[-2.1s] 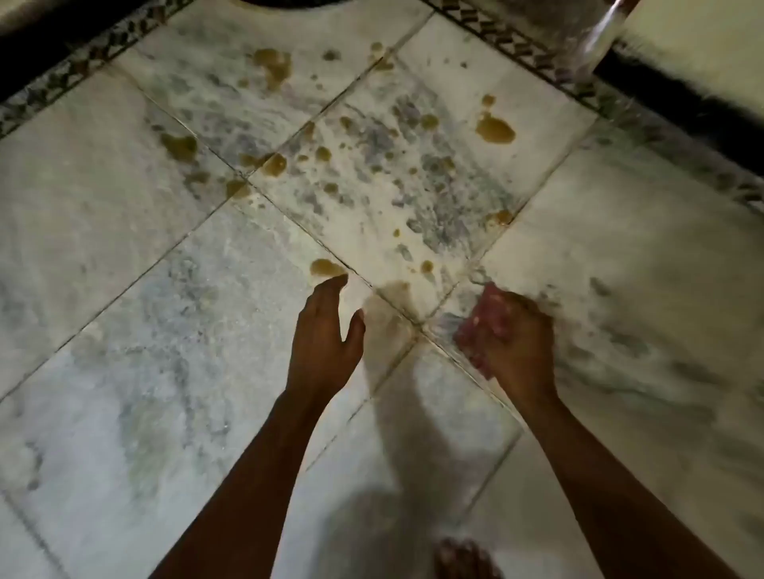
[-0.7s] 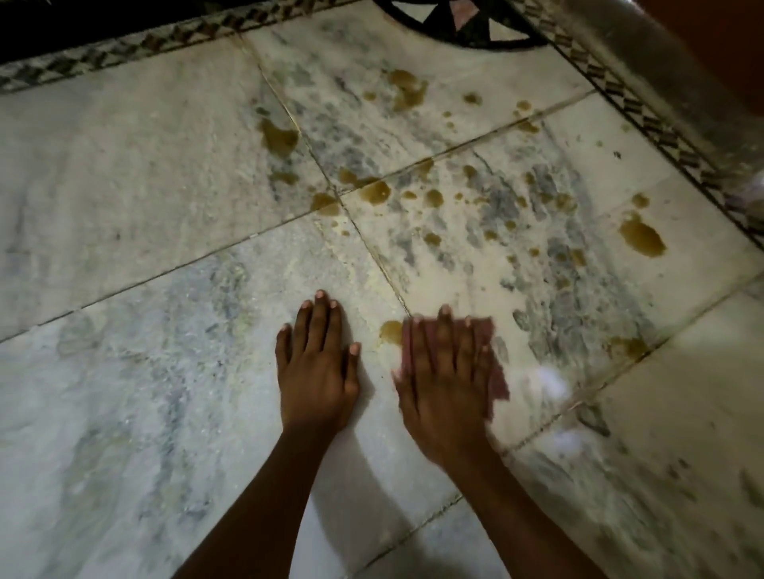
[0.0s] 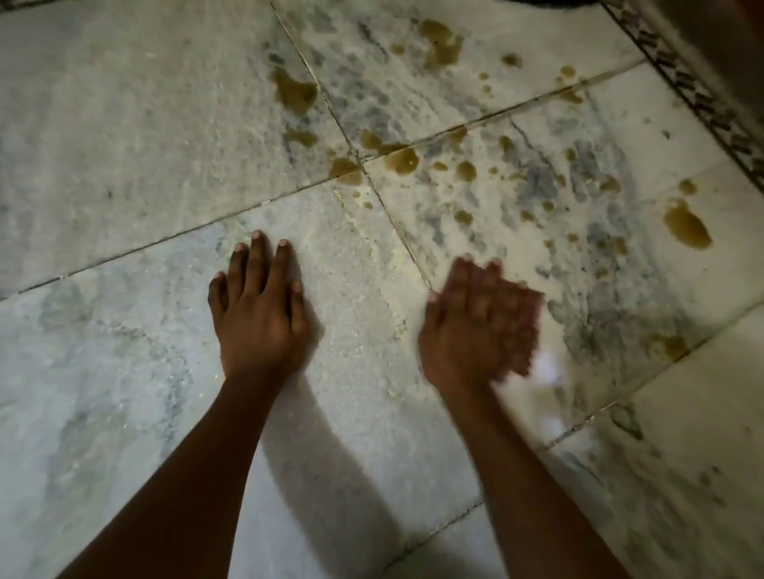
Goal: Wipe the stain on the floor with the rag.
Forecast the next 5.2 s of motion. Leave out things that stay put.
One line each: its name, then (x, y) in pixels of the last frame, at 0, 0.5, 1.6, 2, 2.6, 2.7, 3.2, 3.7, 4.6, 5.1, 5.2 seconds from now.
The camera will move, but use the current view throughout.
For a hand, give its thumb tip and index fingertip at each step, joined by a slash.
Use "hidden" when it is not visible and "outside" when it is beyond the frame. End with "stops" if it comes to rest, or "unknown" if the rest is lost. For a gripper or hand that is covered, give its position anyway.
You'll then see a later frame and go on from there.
maroon cloth rag: (495, 320) (459, 287) (416, 245) (358, 207) (395, 189) (351, 158) (290, 137) (330, 108) (318, 73) (340, 53) (329, 20)
left hand: (294, 283)/(277, 240) (289, 288)/(270, 245) (230, 215)/(205, 173) (228, 213)/(206, 175) (205, 148)/(198, 107) (205, 116)/(195, 76) (192, 109)/(171, 75) stops
right hand: (440, 299)/(471, 265) (402, 274)/(419, 236) (376, 248)/(392, 216) (320, 218)/(327, 180) (345, 165)/(377, 142) (297, 149)/(324, 118) (246, 146)/(251, 112) (297, 114)/(302, 83) (282, 77)/(285, 52) (299, 44)/(309, 21) (281, 4)/outside

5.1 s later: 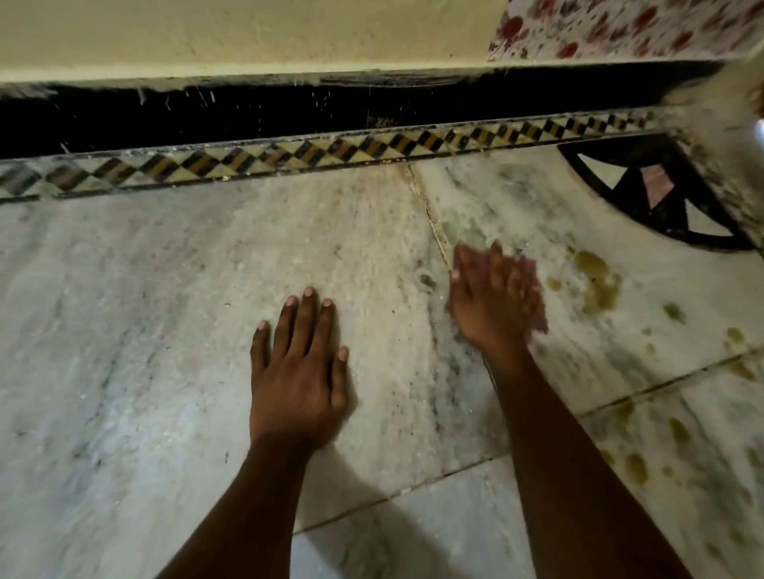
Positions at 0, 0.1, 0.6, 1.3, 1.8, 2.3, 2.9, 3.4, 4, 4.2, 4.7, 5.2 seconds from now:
maroon cloth rag: (501, 289) (488, 241) (486, 251) (479, 343) (514, 311) (512, 281) (498, 244) (495, 241) (504, 270) (569, 293) (569, 297) (517, 298)
left hand: (339, 349)/(324, 299) (341, 350)/(325, 299) (340, 351)/(324, 300) (339, 353)/(323, 303) (397, 304)/(375, 264) stops
right hand: (459, 271)/(468, 241) (443, 219)/(457, 191) (437, 230)/(454, 203) (438, 345)/(439, 303) (475, 325)/(464, 288) (477, 284)/(473, 249) (451, 221)/(469, 196) (450, 227)/(464, 198) (460, 281)/(460, 245) (527, 275)/(544, 247) (524, 275)/(544, 246) (560, 272)/(554, 247)

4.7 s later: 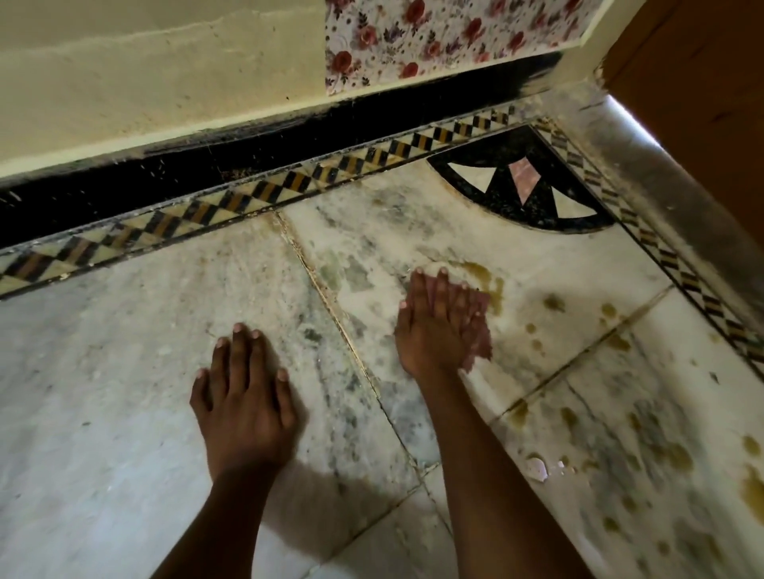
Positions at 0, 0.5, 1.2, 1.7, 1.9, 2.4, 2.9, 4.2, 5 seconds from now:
maroon cloth rag: (454, 316) (398, 335) (458, 341) (484, 332) (447, 279) (428, 260) (424, 241) (458, 423) (504, 441)
left hand: (277, 373)/(250, 333) (279, 373)/(252, 334) (275, 374)/(249, 335) (275, 374)/(250, 334) (274, 375)/(249, 336) (274, 374)/(247, 335) (275, 374)/(250, 335) (299, 391)/(268, 344) (402, 441)/(367, 391)
right hand: (408, 304)/(423, 270) (431, 303)/(422, 277) (423, 341)/(437, 309) (456, 318)/(478, 290) (415, 263)/(441, 239) (391, 237)/(423, 218) (385, 215)/(419, 201) (419, 424)/(432, 376) (464, 438)/(475, 389)

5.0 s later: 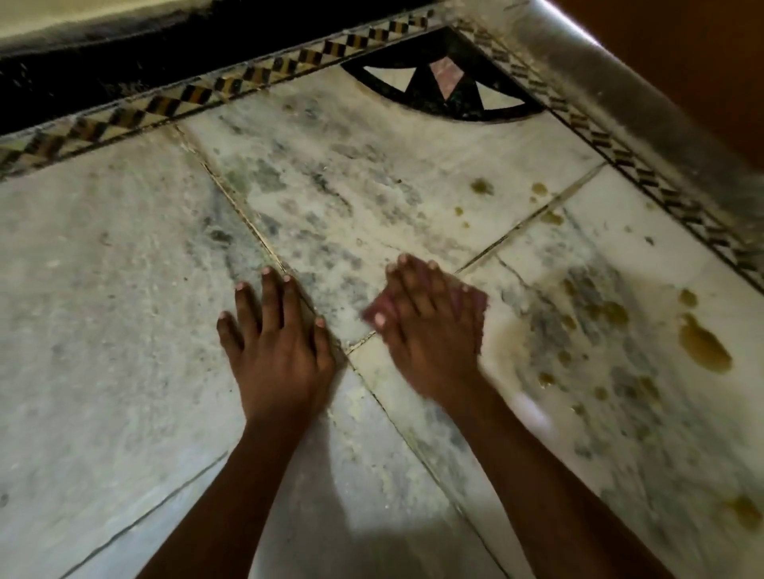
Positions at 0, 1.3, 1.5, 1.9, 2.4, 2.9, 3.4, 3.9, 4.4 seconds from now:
maroon cloth rag: (430, 310) (557, 407) (621, 447) (650, 495) (719, 536) (754, 521) (744, 487) (745, 519) (738, 552)
left hand: (319, 319)/(281, 279) (431, 421)/(400, 366) (430, 426)/(403, 372) (517, 442)/(488, 380) (526, 449)/(493, 384) (518, 446)/(489, 386) (518, 448)/(485, 388) (519, 450)/(483, 391) (528, 458)/(486, 395)
right hand: (387, 312)/(397, 267) (512, 401)/(527, 354) (583, 428)/(601, 389) (608, 473)/(627, 430) (678, 500)/(698, 463) (714, 469)/(753, 456) (703, 437)/(740, 421) (701, 476)/(731, 443) (688, 527)/(702, 478)

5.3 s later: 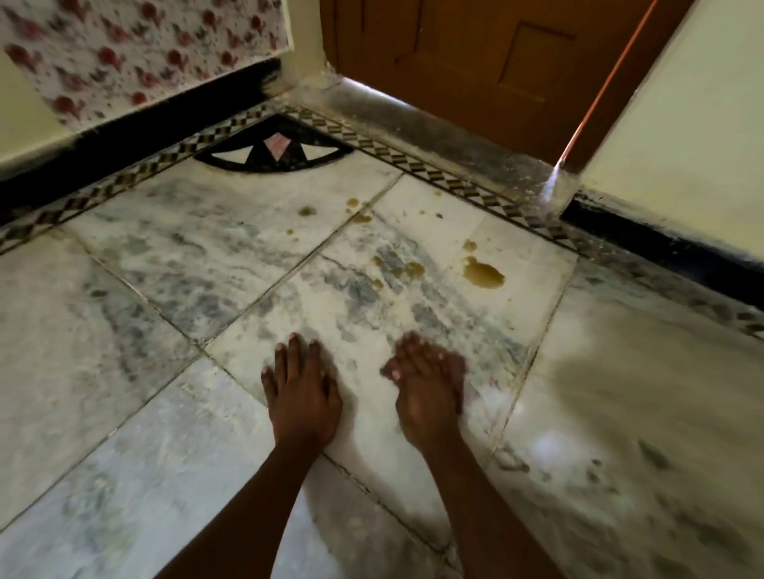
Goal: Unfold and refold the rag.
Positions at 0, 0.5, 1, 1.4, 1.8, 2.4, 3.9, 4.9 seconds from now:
maroon cloth rag: (426, 370) (451, 348) (443, 335) (433, 329) (426, 340) (470, 348) (472, 376) (470, 394)
left hand: (330, 371)/(311, 340) (429, 343)/(439, 349) (429, 291)/(441, 315) (436, 294)/(439, 314) (416, 298)/(429, 311) (431, 300)/(447, 318) (397, 365)/(408, 317) (487, 330)/(444, 311)
right hand: (401, 367)/(402, 337) (483, 314)/(431, 313) (471, 306)/(437, 281) (458, 306)/(455, 295) (472, 308)/(456, 305) (469, 325)/(475, 303) (513, 269)/(498, 284) (531, 339)/(449, 338)

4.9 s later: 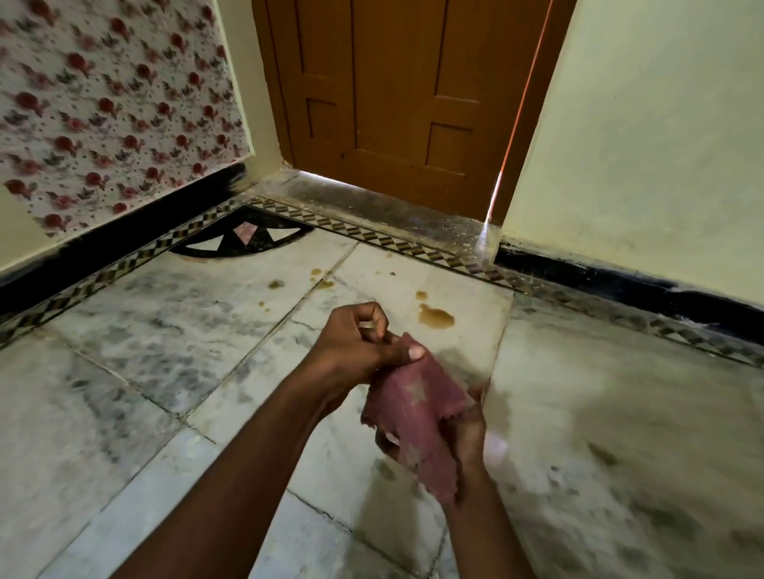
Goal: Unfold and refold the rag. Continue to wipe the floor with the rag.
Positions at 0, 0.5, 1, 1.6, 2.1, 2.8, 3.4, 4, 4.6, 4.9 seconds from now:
maroon cloth rag: (418, 412) (417, 378) (404, 393) (398, 386) (453, 351) (368, 349) (366, 347) (374, 322) (335, 307) (314, 302)
left hand: (420, 355)/(381, 343) (405, 352)/(376, 353) (391, 362)/(389, 356) (383, 373)/(384, 353) (418, 352)/(421, 345) (269, 353)/(250, 337) (266, 351)/(256, 335) (266, 353)/(255, 335) (252, 346)/(243, 334) (203, 327)/(188, 313)
right hand: (460, 359)/(402, 372) (479, 368)/(437, 359) (431, 373)/(446, 358) (411, 396)/(419, 368) (461, 372)/(466, 358) (350, 353)/(363, 327) (344, 364)/(360, 331) (349, 324)/(378, 305) (315, 308)/(336, 282) (289, 305)/(315, 288)

